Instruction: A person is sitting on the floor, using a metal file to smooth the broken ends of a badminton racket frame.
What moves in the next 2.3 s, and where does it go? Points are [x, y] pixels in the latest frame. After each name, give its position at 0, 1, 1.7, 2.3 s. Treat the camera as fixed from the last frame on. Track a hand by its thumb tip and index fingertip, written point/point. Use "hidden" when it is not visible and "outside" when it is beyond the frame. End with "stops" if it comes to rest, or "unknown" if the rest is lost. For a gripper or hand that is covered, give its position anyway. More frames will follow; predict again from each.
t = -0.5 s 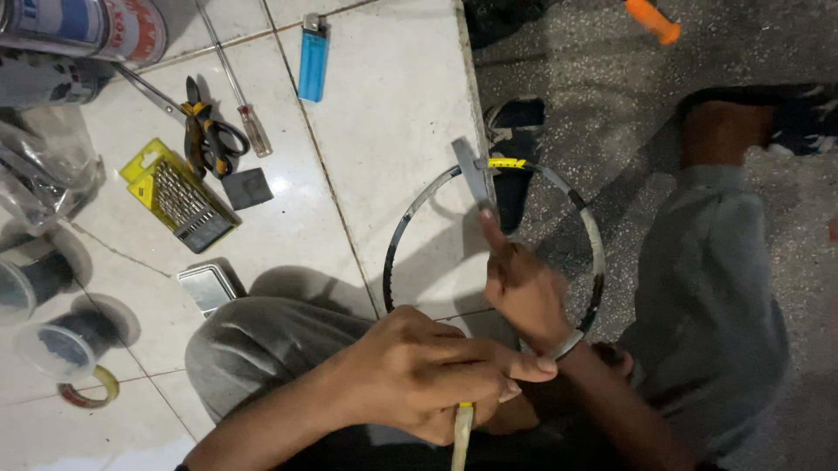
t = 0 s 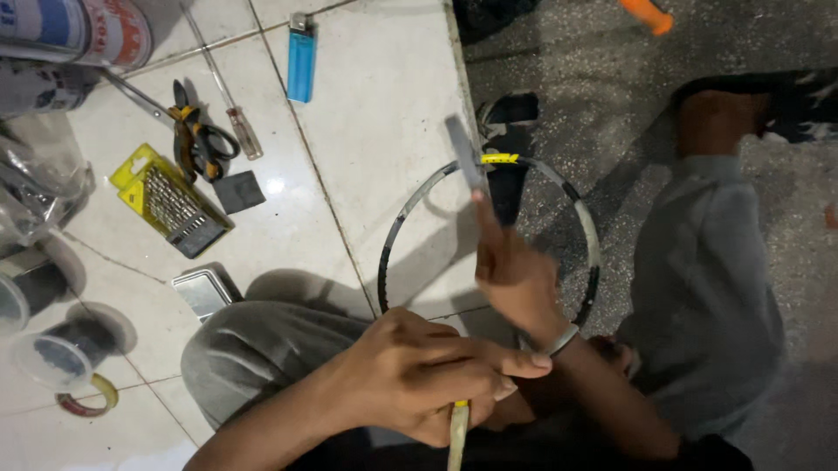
badminton racket: [484, 311] [486, 312] [429, 247] [401, 196]
flat metal file: [467, 164] [466, 186] [464, 164] [467, 166]
left hand: [502, 392]/[482, 404] [509, 415]/[509, 395] [440, 279]/[452, 238] [435, 201]/[443, 140]
right hand: [484, 254]/[485, 209] [480, 262]/[483, 219] [504, 243]/[485, 211] [498, 241]/[482, 198]

